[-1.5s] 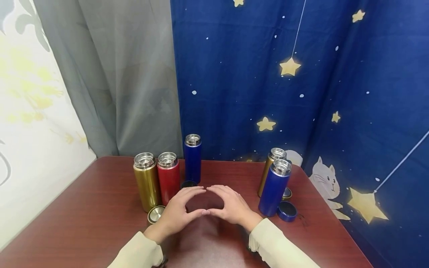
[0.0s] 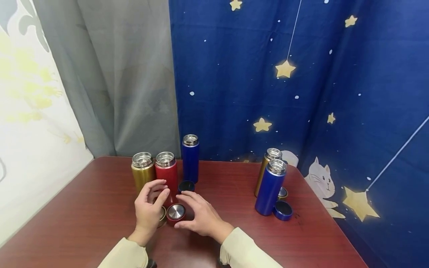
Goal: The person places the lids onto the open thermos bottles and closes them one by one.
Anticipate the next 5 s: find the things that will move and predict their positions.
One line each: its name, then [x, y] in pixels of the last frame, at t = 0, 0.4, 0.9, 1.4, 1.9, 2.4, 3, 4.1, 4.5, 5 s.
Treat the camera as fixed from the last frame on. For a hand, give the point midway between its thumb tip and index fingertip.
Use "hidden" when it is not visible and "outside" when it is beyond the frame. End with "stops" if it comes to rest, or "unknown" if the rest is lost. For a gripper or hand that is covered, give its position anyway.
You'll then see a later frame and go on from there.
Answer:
gold thermos bottle: [143, 178] [143, 178] [143, 178] [143, 178] [143, 178] [143, 178] [147, 183] [146, 186] [147, 188] [147, 189]
gold lid with steel top: [162, 216] [162, 216] [162, 216] [162, 216] [162, 216] [162, 216] [158, 222] [159, 224] [167, 217] [175, 204]
left hand: [161, 185] [149, 185] [134, 183] [133, 180] [133, 175] [137, 172] [138, 173] [138, 177] stops
right hand: [171, 212] [162, 217] [153, 222] [144, 231] [138, 231] [143, 228] [147, 226] [149, 225] [154, 219] [160, 206]

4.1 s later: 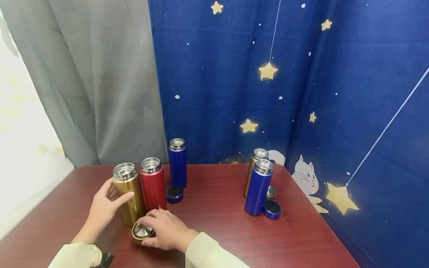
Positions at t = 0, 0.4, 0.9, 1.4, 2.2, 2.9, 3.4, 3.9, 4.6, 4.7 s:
gold thermos bottle: [130, 194] [130, 195] [130, 197] [131, 199] [133, 204] [136, 208] [136, 209] [137, 212] stops
gold lid with steel top: [143, 232] [149, 224] [155, 209] [157, 202] [152, 192] [144, 186] [141, 183] [134, 183] [128, 182] [127, 182]
left hand: [123, 185] [122, 186] [123, 188] [123, 190] [125, 196] [126, 199] [128, 200] stops
right hand: [135, 235] [141, 227] [146, 213] [148, 206] [144, 196] [135, 190] [130, 187] [123, 185] [118, 182] [118, 182]

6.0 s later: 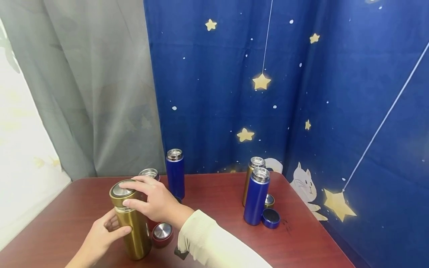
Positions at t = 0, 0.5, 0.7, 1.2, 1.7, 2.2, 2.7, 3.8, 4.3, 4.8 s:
right hand: [117, 195] [120, 197] [119, 197] [119, 199] [119, 200] [122, 190] [133, 189] [117, 201] stops

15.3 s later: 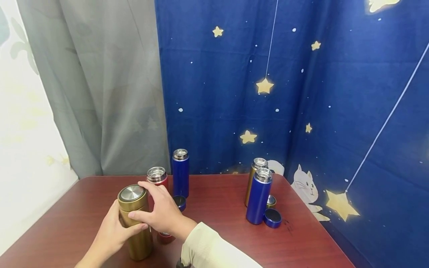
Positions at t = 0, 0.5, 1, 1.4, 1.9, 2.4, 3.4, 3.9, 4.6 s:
gold thermos bottle: [137, 228] [135, 226] [133, 224] [127, 223] [125, 222] [121, 220] [115, 219] [111, 218] [111, 217]
gold lid with steel top: [132, 197] [131, 197] [128, 195] [122, 194] [119, 193] [116, 193] [108, 191] [104, 189] [104, 189]
red lid with steel top: [165, 237] [165, 237] [165, 237] [165, 237] [165, 237] [165, 237] [170, 229] stops
left hand: [135, 211] [133, 211] [130, 211] [126, 210] [123, 211] [119, 211] [110, 213] [107, 212] [106, 210]
right hand: [129, 198] [136, 202] [141, 210] [147, 216] [154, 218] [158, 220] [161, 229] [160, 234] [163, 233]

